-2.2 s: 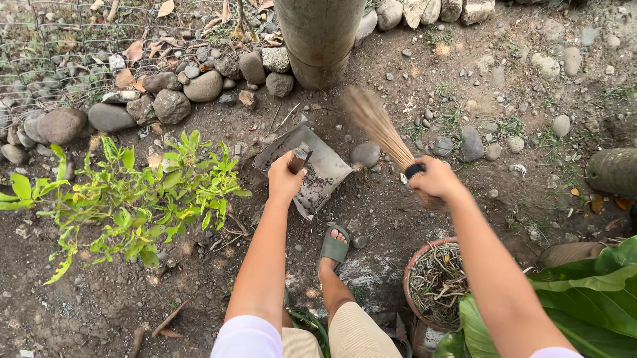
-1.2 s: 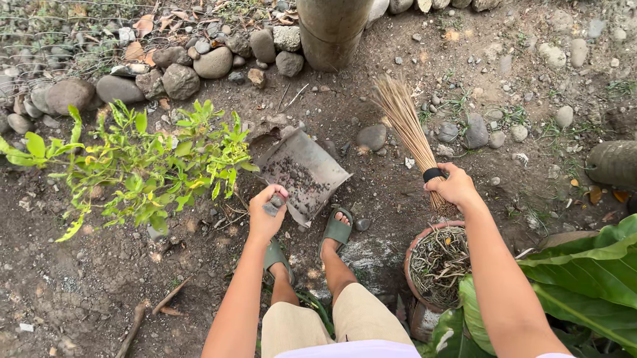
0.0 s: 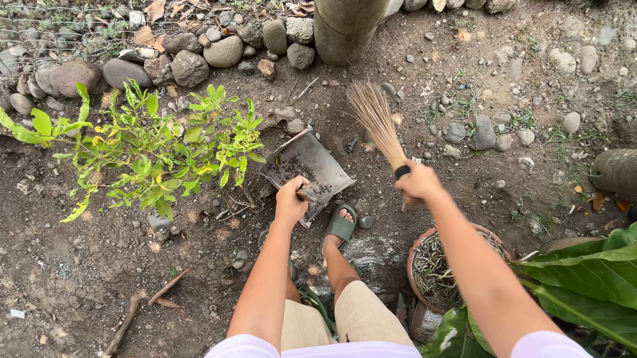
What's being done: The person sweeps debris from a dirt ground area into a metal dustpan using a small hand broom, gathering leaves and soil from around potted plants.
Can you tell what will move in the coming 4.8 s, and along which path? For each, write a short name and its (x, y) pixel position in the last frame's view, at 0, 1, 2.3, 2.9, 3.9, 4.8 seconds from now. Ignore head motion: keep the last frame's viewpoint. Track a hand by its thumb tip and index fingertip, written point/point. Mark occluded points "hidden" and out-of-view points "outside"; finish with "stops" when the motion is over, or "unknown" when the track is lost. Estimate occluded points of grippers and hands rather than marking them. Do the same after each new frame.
stick hand broom with black band: (386, 139) (366, 225) (362, 228) (211, 154) (106, 127) (237, 117)
metal dustpan with long handle: (307, 174) (299, 177) (57, 246) outside outside (27, 118)
left hand: (305, 194)/(306, 184) (297, 205)/(296, 198) (14, 237)/outside outside outside (26, 147)/(16, 140)
right hand: (396, 187)/(405, 163) (401, 265)/(394, 236) (359, 291)/(385, 259) (216, 212)/(248, 176) (105, 162)/(134, 144) (235, 139)/(242, 138)

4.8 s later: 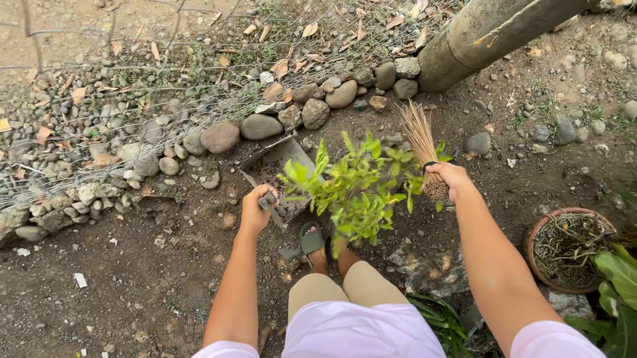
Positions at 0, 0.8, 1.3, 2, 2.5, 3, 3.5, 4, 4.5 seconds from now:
stick hand broom with black band: (425, 149) (377, 163) (407, 133) (386, 114) (391, 134) (382, 123) (364, 143) (361, 144) (374, 144)
metal dustpan with long handle: (277, 177) (283, 158) (277, 166) (270, 166) stops
left hand: (276, 201)/(274, 197) (275, 188)/(278, 181) (274, 188)/(274, 179) (268, 191)/(269, 182) (269, 189)/(270, 180) (270, 189)/(271, 180) (273, 189)/(275, 176) (275, 191)/(274, 178) (271, 198)/(274, 186)
right hand: (428, 167)/(428, 166) (397, 180)/(394, 172) (400, 154)/(403, 149) (381, 147)/(388, 131) (409, 164)/(412, 144) (407, 156)/(405, 136) (383, 177)/(384, 161) (364, 179)/(368, 165) (372, 182)/(384, 172)

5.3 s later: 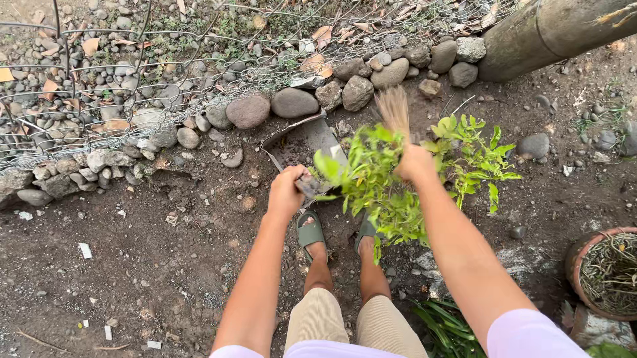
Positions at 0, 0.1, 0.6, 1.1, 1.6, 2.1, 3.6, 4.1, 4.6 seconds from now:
stick hand broom with black band: (398, 129) (384, 131) (386, 168) (345, 167) (357, 164) (359, 174) (355, 196) (375, 229) (337, 230)
metal dustpan with long handle: (304, 151) (302, 150) (291, 154) (287, 158) (290, 158) (287, 161) (299, 170) (300, 193) (270, 204)
left hand: (304, 188)/(307, 176) (308, 186)/(311, 171) (298, 189)/(298, 179) (297, 191)/(299, 182) (301, 192)/(301, 180) (285, 194)/(291, 186) (289, 205)/(293, 201) (276, 231)/(280, 222) (266, 239)/(273, 229)
right hand: (402, 171)/(410, 144) (400, 174)/(402, 166) (399, 217)/(408, 192) (338, 211)/(349, 201) (366, 213)/(369, 195) (364, 227)/(373, 209) (352, 235)/(362, 225) (375, 285)/(392, 259) (330, 273)/(340, 262)

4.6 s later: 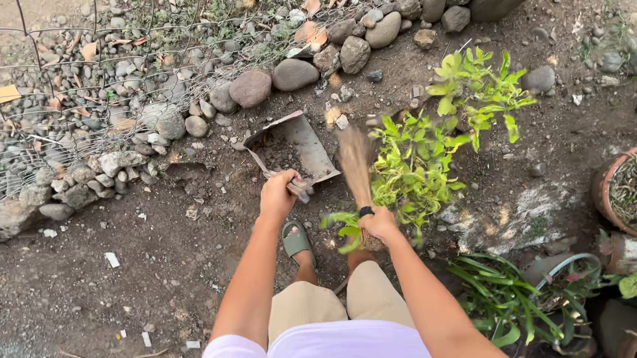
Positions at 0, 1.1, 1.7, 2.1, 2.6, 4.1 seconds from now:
stick hand broom with black band: (358, 182) (374, 144) (360, 172) (353, 192) (357, 141) (337, 169)
metal dustpan with long handle: (290, 154) (276, 175) (273, 182) (266, 191) (256, 201) (248, 196)
left hand: (292, 190)/(297, 179) (269, 214)/(271, 212) (279, 212)/(280, 207) (278, 219)/(278, 215) (265, 235)/(260, 228) (262, 228)/(260, 220)
right hand: (359, 224)/(367, 214) (379, 191)/(394, 163) (396, 208)/(391, 178) (384, 223)/(380, 196) (365, 183)/(376, 160) (353, 213)/(361, 187)

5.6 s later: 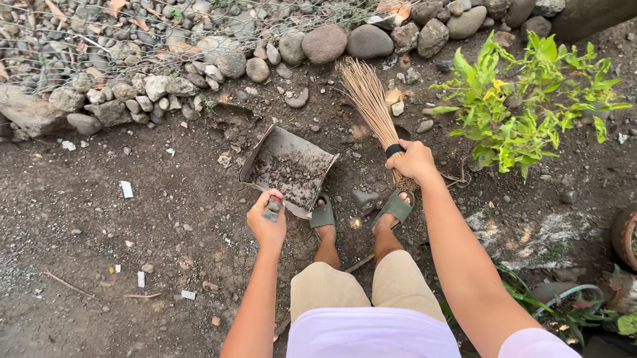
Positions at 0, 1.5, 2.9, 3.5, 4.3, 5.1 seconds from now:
stick hand broom with black band: (380, 121) (357, 132) (388, 176) (372, 196) (336, 224) (383, 213)
metal dustpan with long handle: (288, 169) (274, 153) (279, 176) (255, 194) (275, 210) (281, 235)
left hand: (279, 202)/(278, 196) (279, 180)/(278, 171) (263, 210)/(260, 205) (235, 231)/(237, 229) (284, 234)/(287, 222) (260, 248)/(256, 245)
right hand: (388, 167)/(399, 142) (370, 179)/(377, 151) (404, 226)/(413, 194) (357, 237)/(377, 220) (337, 264)/(348, 243) (385, 260)/(401, 233)

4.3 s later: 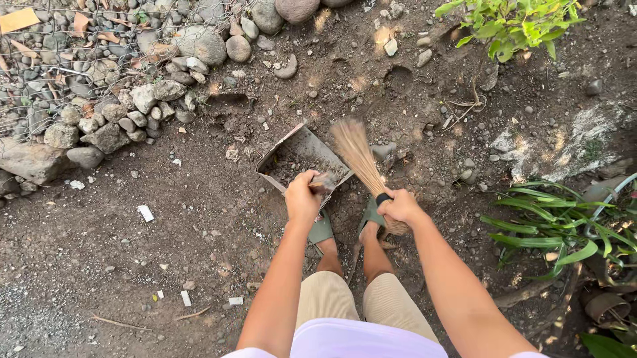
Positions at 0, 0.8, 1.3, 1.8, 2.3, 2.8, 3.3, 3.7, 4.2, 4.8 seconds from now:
stick hand broom with black band: (367, 172) (413, 143) (392, 152) (383, 229) (361, 223) (375, 196) (400, 238) (439, 211) (441, 231) (421, 244)
metal dustpan with long handle: (303, 167) (318, 188) (302, 226) (297, 231) (295, 232) (299, 232) (301, 237) (327, 247) (338, 241) (347, 248)
left hand: (319, 189)/(319, 175) (300, 208)/(295, 206) (281, 230)/(274, 227) (296, 228)/(288, 227) (294, 232)/(284, 231) (299, 233)/(289, 232) (291, 252)/(285, 248) (322, 262)/(315, 255) (345, 266)/(341, 260) (355, 260)/(352, 255)
right hand: (381, 210)/(384, 189) (430, 190)/(437, 160) (410, 192)/(415, 165) (427, 253)/(412, 226) (396, 253)/(385, 224) (393, 240)/(395, 221) (439, 282)/(432, 251) (440, 253)/(450, 237) (456, 281)/(462, 257) (444, 292)/(443, 264)

